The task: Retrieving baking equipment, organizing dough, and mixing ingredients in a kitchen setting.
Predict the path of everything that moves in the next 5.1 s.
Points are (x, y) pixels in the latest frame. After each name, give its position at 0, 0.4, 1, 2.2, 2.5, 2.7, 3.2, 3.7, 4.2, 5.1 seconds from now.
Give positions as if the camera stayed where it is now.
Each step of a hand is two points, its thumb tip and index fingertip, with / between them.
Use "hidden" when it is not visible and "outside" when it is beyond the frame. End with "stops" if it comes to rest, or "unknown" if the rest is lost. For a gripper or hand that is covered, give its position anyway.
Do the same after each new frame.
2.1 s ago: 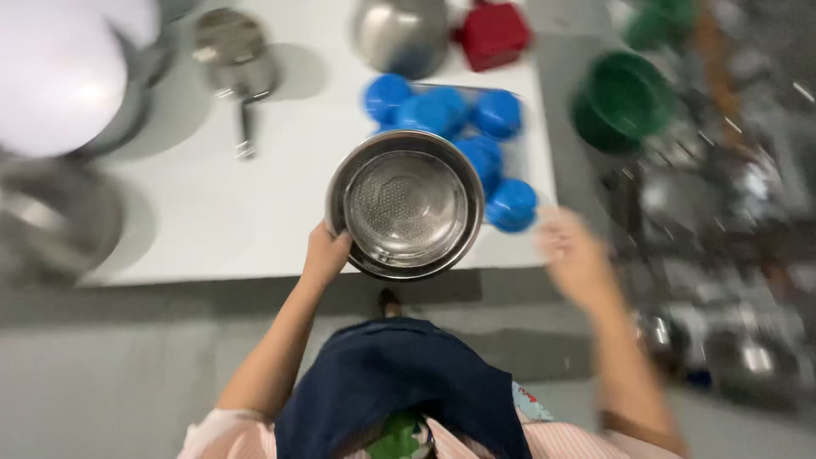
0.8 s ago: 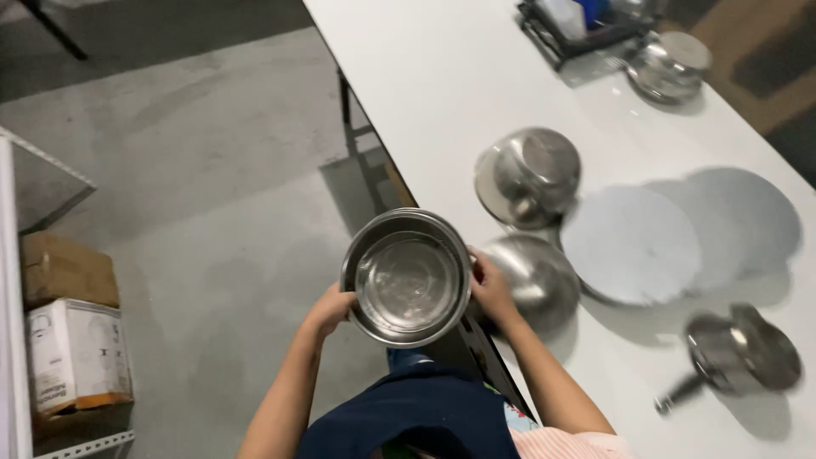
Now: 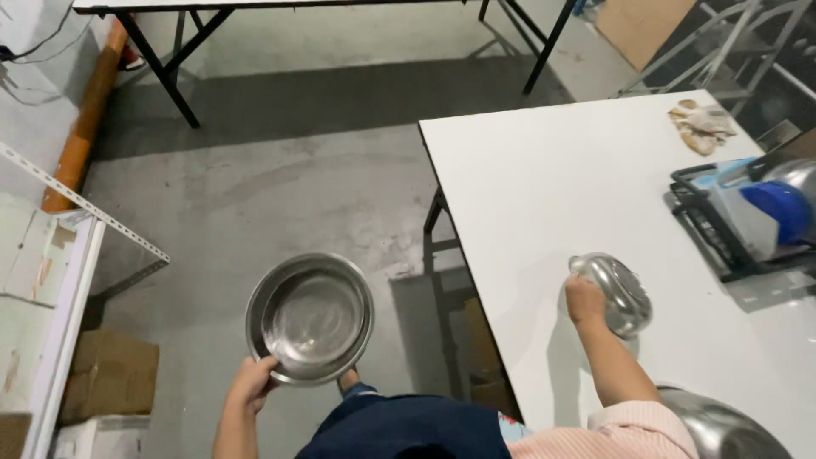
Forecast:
perforated steel colander bowl: (310, 319) (348, 175) (364, 55) (486, 19) outside outside outside outside outside outside
large round steel sieve: (314, 319) (352, 187) (367, 76) (483, 41) (523, 21) (565, 1) outside outside outside outside
shallow steel bowl: (612, 295) (591, 285) hidden hidden hidden hidden hidden hidden hidden hidden
left hand: (279, 361)/(283, 361) (314, 192)/(319, 192) (336, 76)/(336, 75) (469, 9)/(472, 6) outside outside outside outside outside outside
right hand: (577, 286)/(577, 280) (516, 258)/(524, 253) (397, 56)/(401, 49) (510, 22)/(510, 29) outside/(547, 5) outside outside outside outside outside

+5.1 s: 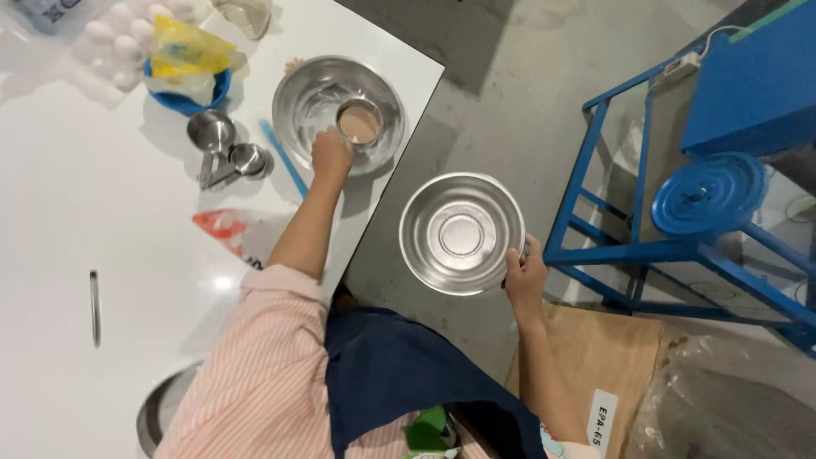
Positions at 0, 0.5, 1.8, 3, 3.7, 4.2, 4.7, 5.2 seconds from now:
perforated steel colander bowl: (462, 233) (418, 102) (340, 131) (344, 127) (341, 125) (338, 122) (340, 124) (343, 117)
small round steel sieve: (360, 122) (309, 105) (350, 119) (370, 32) (355, 46) stops
left hand: (350, 140)/(334, 133) (293, 122)/(275, 101) (328, 143)/(311, 130) (312, 171)/(298, 163) (317, 172)/(299, 169) (298, 170)/(284, 176) (295, 188)/(288, 191) (295, 193)/(288, 193)
right hand: (512, 248)/(521, 233) (466, 107)/(468, 89) (370, 109)/(367, 114) (391, 30)/(389, 40) (363, 91)/(356, 75) (373, 86)/(370, 88) (380, 102)/(380, 106) (384, 99)/(384, 103)

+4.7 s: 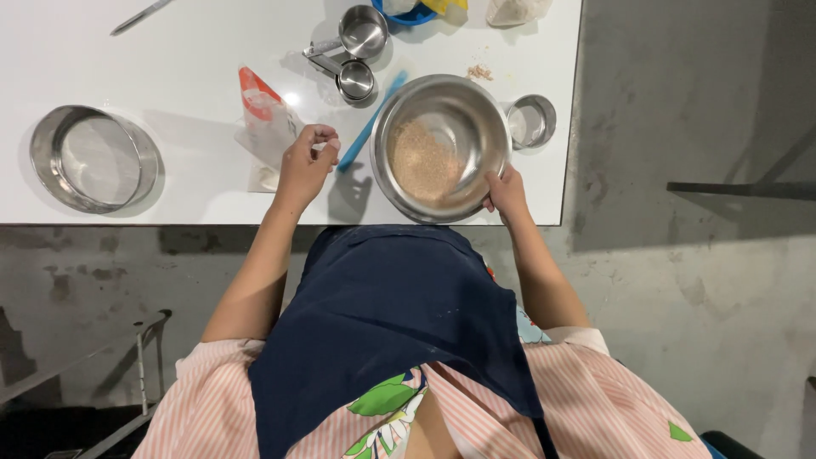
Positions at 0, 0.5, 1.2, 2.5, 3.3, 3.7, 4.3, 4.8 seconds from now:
perforated steel colander bowl: (445, 145) (453, 144) (450, 153) (451, 154) (445, 156) (447, 150) (459, 138) (446, 149)

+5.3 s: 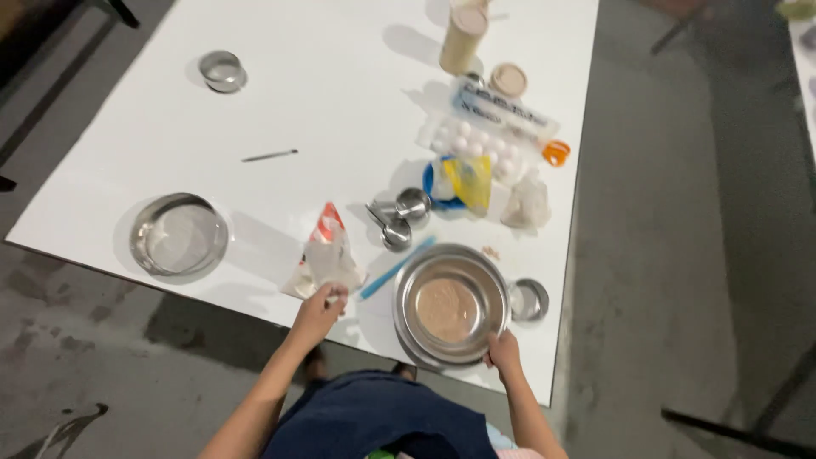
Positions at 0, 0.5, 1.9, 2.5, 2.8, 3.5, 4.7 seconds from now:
perforated steel colander bowl: (451, 303) (468, 296) (468, 296) hidden hidden hidden hidden
left hand: (345, 300)/(344, 293) outside/(11, 290) outside outside outside outside outside
right hand: (490, 333)/(489, 336) (413, 265)/(421, 276) outside outside outside outside outside

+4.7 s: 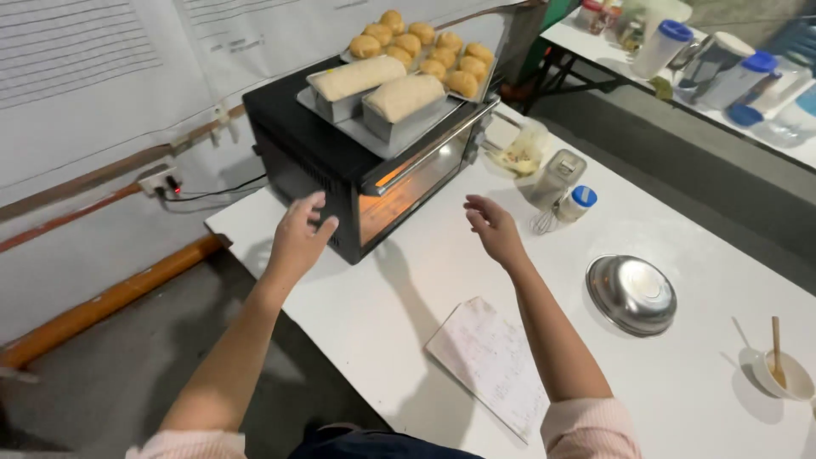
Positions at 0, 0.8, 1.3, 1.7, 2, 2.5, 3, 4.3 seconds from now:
glass oven door with handle: (414, 182) (414, 182) (418, 161) (448, 178) (441, 218) (476, 134) (476, 134) (439, 228)
shorter loaf pan with dough: (404, 105) (397, 76) (406, 82) (411, 85) (409, 86) (442, 97) (464, 221) (394, 92)
left hand: (334, 221)/(322, 194) (406, 122)/(372, 68) (402, 124)/(382, 63) (402, 124)/(382, 63) (399, 123)/(381, 62) (419, 133)/(425, 56) (428, 236)/(477, 187) (386, 123)/(372, 70)
right hand: (469, 212)/(467, 198) (464, 92)/(455, 99) (442, 139)/(450, 146) (486, 201)/(495, 205) (483, 276)/(485, 276) (505, 223)/(508, 217) (505, 244)/(495, 239) (480, 295)/(473, 300)

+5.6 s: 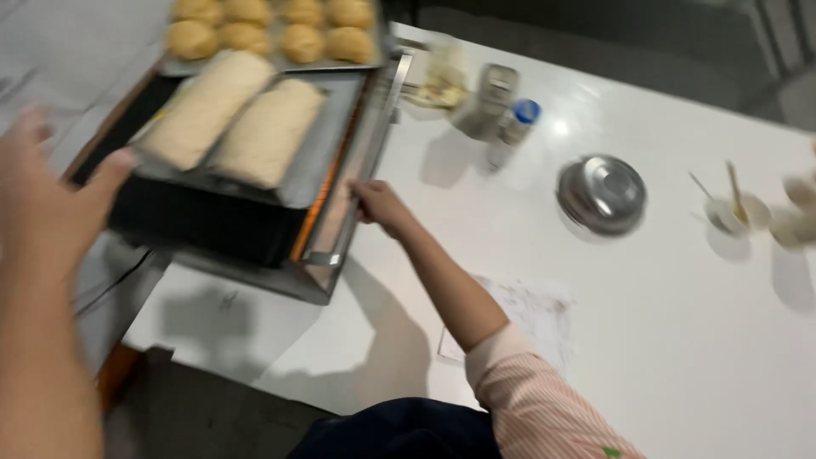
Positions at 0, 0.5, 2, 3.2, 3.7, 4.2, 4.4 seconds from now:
glass oven door with handle: (357, 172) (341, 187) (341, 187) hidden hidden hidden hidden
shorter loaf pan with dough: (270, 134) (270, 134) (622, 331) (671, 412) (648, 410) stops
longer loaf pan with dough: (207, 108) (215, 113) (406, 198) (647, 377) (623, 381) stops
left hand: (129, 163)/(47, 124) (198, 177)/(129, 101) (432, 282)/(411, 216) (670, 422)/(650, 363) outside/(810, 383) (812, 379)/(805, 373) (808, 371)/(805, 365)
right hand: (351, 181)/(353, 202) (350, 112)/(358, 118) (653, 351)/(658, 333) (744, 433)/(749, 413) outside outside outside

